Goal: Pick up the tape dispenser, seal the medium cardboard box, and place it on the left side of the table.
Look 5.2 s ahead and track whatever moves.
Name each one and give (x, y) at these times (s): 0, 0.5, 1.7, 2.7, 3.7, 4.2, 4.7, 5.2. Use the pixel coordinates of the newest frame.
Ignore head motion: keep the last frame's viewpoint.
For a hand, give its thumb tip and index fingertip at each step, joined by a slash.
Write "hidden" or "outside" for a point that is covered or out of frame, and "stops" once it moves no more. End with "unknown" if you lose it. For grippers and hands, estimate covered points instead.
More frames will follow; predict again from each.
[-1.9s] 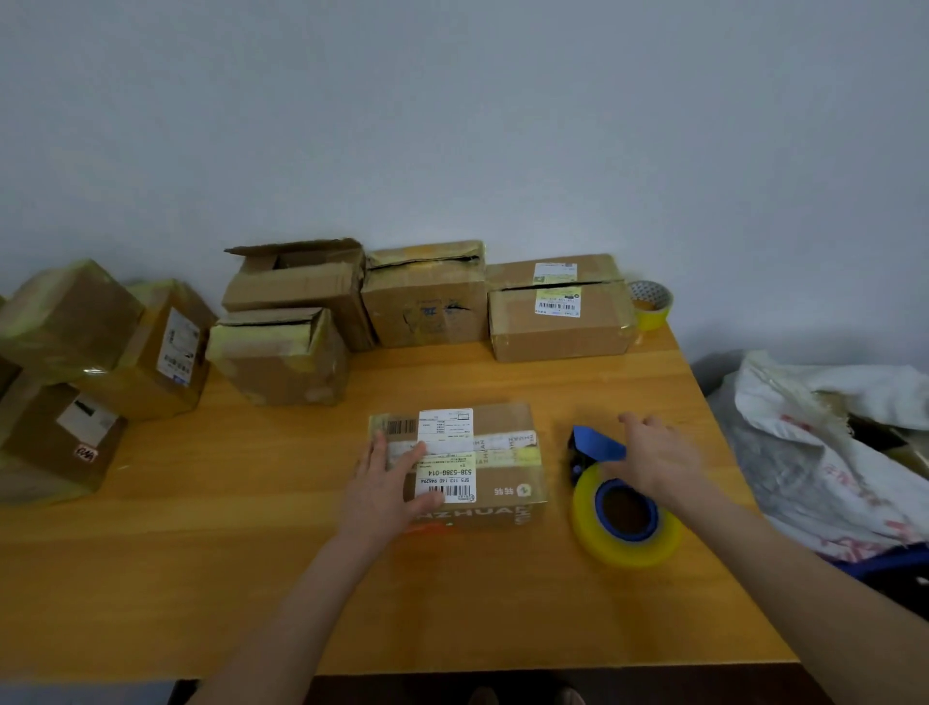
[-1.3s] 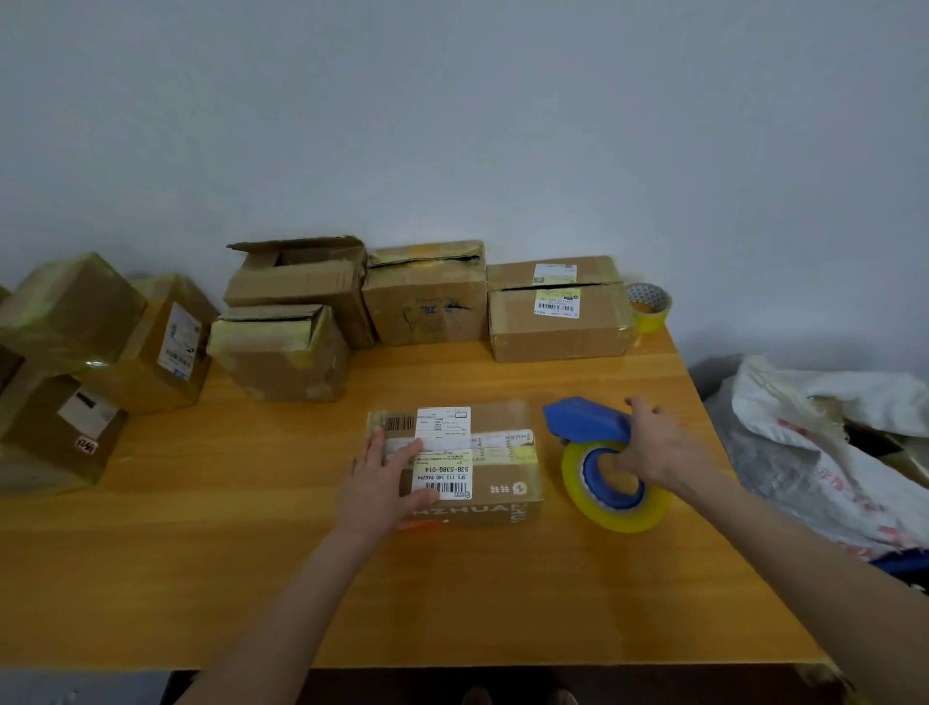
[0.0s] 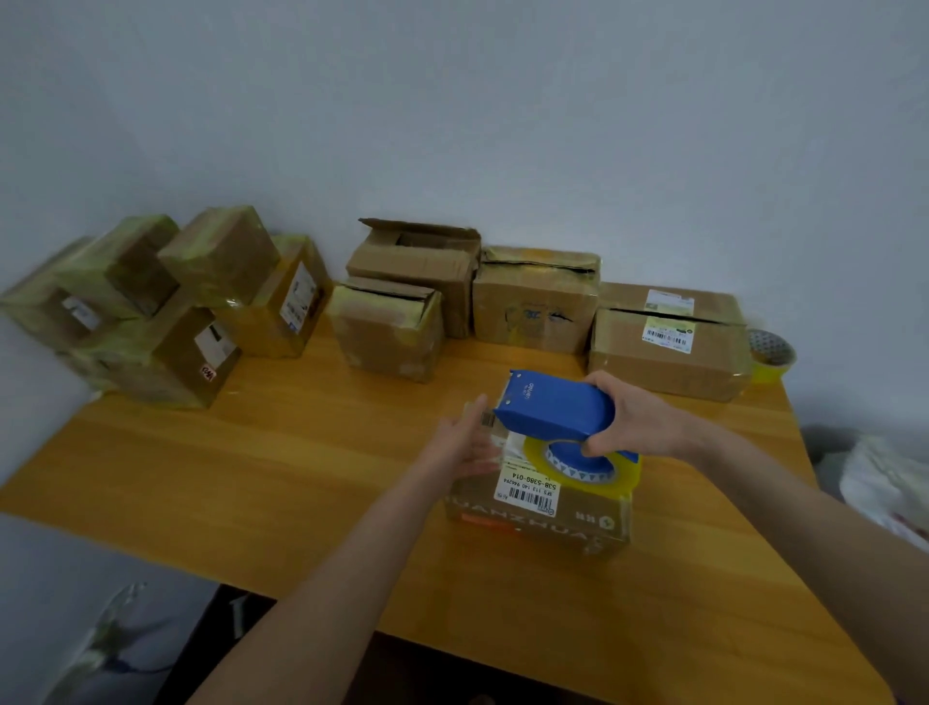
blue tape dispenser with yellow tape roll: (572, 432) (558, 435) (577, 443) (591, 461) (661, 492) (652, 507) (693, 520) (678, 520)
medium cardboard box with white shipping label: (540, 484) (540, 484) (552, 488) (527, 479) (521, 474) (509, 464) stops
left hand: (490, 400)/(490, 429) (466, 418)/(464, 424) (489, 447)/(487, 409) (506, 521)/(501, 437) (542, 532)/(538, 442) (534, 526)/(541, 439) (561, 539)/(566, 453) (591, 545)/(584, 454)
right hand: (583, 453)/(574, 403) (551, 447)/(542, 389) (552, 451)/(547, 389) (559, 466)/(557, 404) (644, 496)/(624, 438) (637, 524)/(625, 455) (693, 536)/(662, 472) (670, 534)/(645, 464)

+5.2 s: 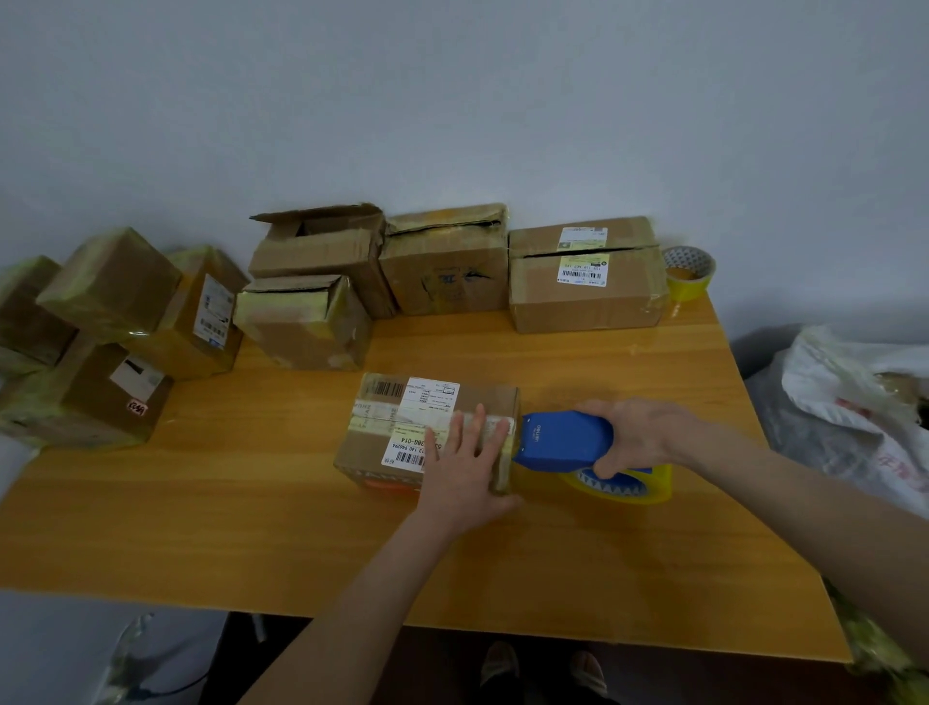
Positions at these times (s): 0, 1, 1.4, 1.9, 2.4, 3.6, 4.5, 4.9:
blue tape dispenser with yellow tape roll: (598, 456) (609, 471) (591, 406) (541, 391) (574, 379) (592, 466) (581, 464) (583, 463)
medium cardboard box with white shipping label: (428, 433) (426, 431) (427, 426) (447, 418) (471, 397) stops
left hand: (523, 496)/(505, 411) (506, 500)/(501, 417) (511, 452)/(480, 396) (461, 494)/(431, 415) (458, 471)/(466, 400) (391, 457)/(391, 468) (402, 445)/(400, 467) (381, 440)/(385, 426)
right hand: (591, 471)/(566, 407) (579, 467)/(577, 426) (576, 398)/(586, 364) (529, 400)/(542, 354) (576, 401)/(578, 352) (599, 488)/(568, 432) (587, 487)/(561, 425) (582, 487)/(562, 428)

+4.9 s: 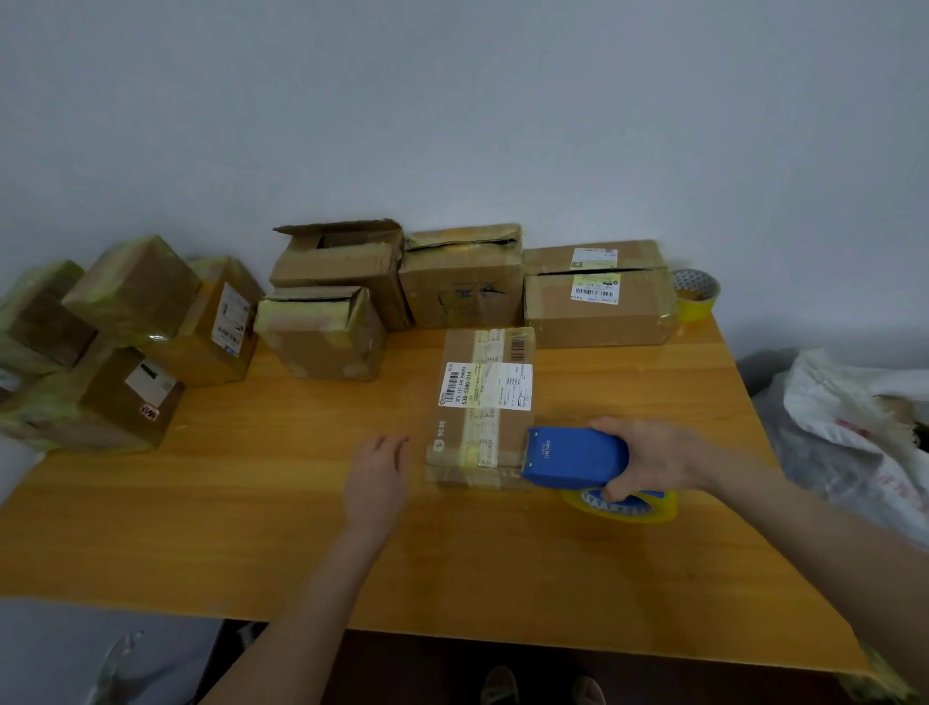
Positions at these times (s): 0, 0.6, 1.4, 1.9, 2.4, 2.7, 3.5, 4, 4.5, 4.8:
blue tape dispenser with yellow tape roll: (602, 471) (630, 480) (614, 480) (625, 446) (633, 460) stops
left hand: (401, 447)/(404, 434) (502, 495)/(510, 440) (505, 498)/(513, 443) (512, 493)/(514, 438) (428, 458)/(417, 426) (454, 449)/(440, 431) (438, 466)/(424, 459) (474, 477)/(428, 414) (473, 455)/(429, 411) (455, 448)/(431, 423)
right hand: (601, 495)/(579, 438) (631, 500)/(610, 437) (590, 490)/(585, 451) (608, 422)/(625, 419) (644, 420)/(655, 445) (493, 449)/(524, 411) (513, 469)/(531, 414) (487, 469)/(513, 441) (487, 458)/(522, 412) (500, 450)/(531, 399)

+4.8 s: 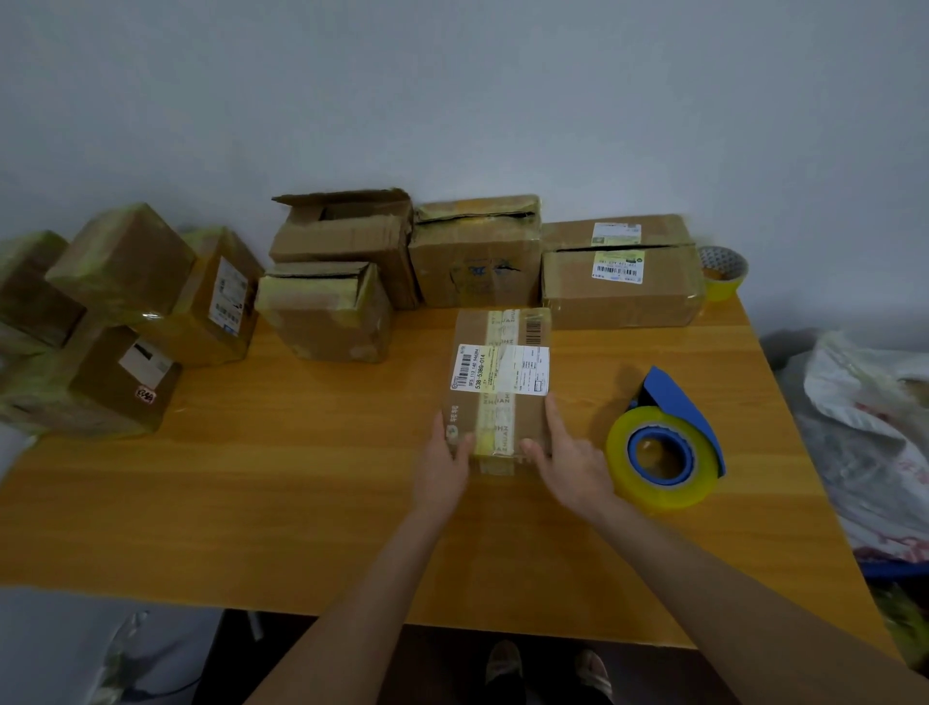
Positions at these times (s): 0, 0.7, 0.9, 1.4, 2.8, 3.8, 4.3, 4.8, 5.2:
blue tape dispenser with yellow tape roll: (663, 445) (663, 445) (663, 445) (663, 445) (633, 441) (590, 393) (568, 416) (569, 432) (626, 457)
medium cardboard box with white shipping label: (498, 390) (469, 382) (471, 386) (468, 381) (495, 402) (482, 403) stops
left hand: (473, 434)/(446, 408) (473, 444)/(458, 384) (426, 435)/(468, 397) (460, 415)/(449, 411) (512, 474)/(510, 410) (501, 369)/(508, 389) (496, 419)/(498, 417) (477, 424)/(484, 428) (387, 440)/(398, 454)
right hand: (521, 437)/(554, 383) (521, 440)/(506, 443) (540, 403)/(550, 357) (484, 391)/(518, 315) (643, 438)/(675, 415) (607, 435)/(576, 363) (586, 454)/(554, 386) (574, 470)/(542, 394) (634, 489)/(592, 431)

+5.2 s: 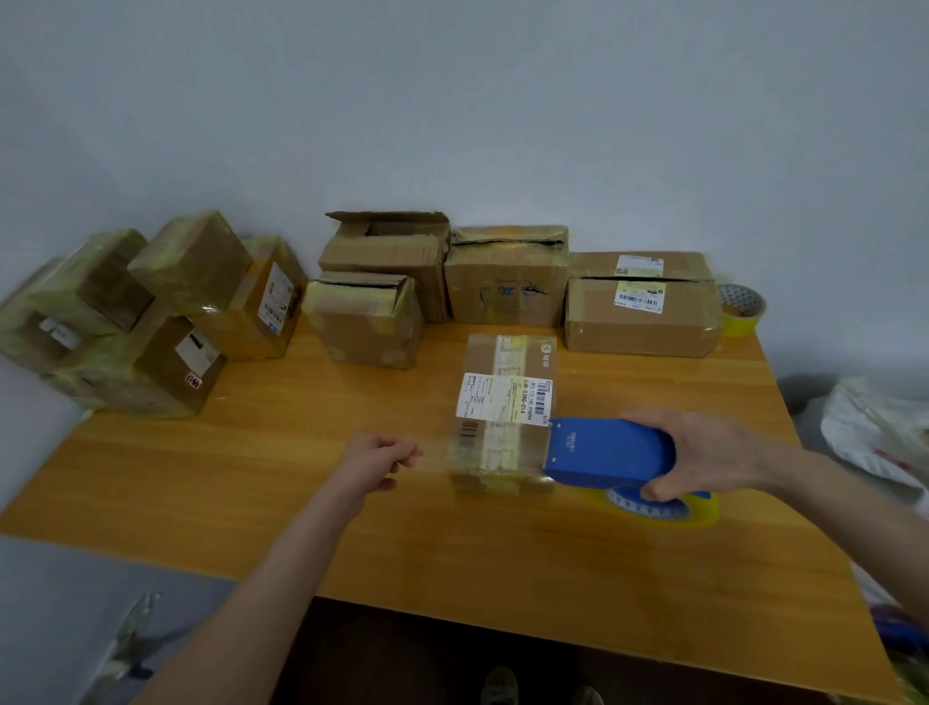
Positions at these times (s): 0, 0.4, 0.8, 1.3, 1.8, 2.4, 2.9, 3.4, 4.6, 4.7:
blue tape dispenser with yellow tape roll: (636, 470) (646, 481) (634, 482) (629, 486) (665, 494) (641, 497) (675, 471) (674, 451) (686, 451) (686, 451)
medium cardboard box with white shipping label: (502, 411) (502, 411) (502, 411) (502, 411) (504, 410) (504, 409) (502, 408) (504, 410) (536, 399) (536, 400)
left hand: (414, 436)/(423, 449) (430, 447)/(440, 463) (435, 450)/(442, 465) (500, 466)/(512, 429) (515, 504)/(536, 440) (515, 505)/(540, 443) (531, 469)/(539, 433) (465, 433)/(456, 412) (492, 455)/(487, 443) (493, 457)/(489, 447)
right hand: (641, 495)/(605, 440) (653, 505)/(616, 446) (641, 507)/(610, 452) (621, 512)/(607, 460) (661, 515)/(637, 462) (612, 504)/(603, 463) (649, 455)/(662, 444) (693, 421)/(702, 441) (580, 453)/(593, 412) (581, 457)/(590, 412)

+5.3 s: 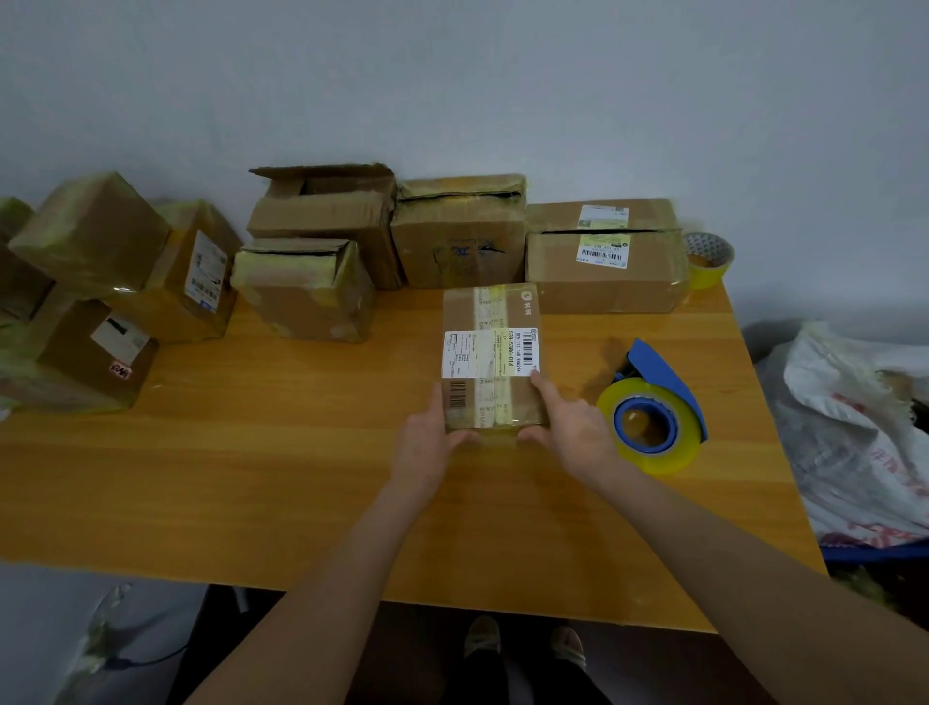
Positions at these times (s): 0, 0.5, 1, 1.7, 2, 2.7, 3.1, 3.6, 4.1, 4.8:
medium cardboard box with white shipping label: (493, 365) (494, 367) (492, 366) (461, 313) (342, 287) (197, 419) (186, 422) (80, 444) (53, 452) (53, 452)
left hand: (478, 434)/(439, 381) (456, 438)/(446, 389) (458, 401)/(444, 399) (408, 363)/(396, 339) (268, 345)/(254, 332) (84, 437)/(76, 444) (115, 476)/(98, 413) outside/(3, 438) (159, 388)/(157, 356) (462, 321)/(448, 286)
right hand: (517, 428)/(536, 369) (534, 436)/(536, 370) (525, 397)/(549, 362) (456, 382)/(503, 352) (331, 363)/(384, 313) (124, 469)/(167, 436) (153, 404)/(203, 366) (41, 459)/(74, 447) (178, 378)/(220, 341) (487, 316)/(514, 286)

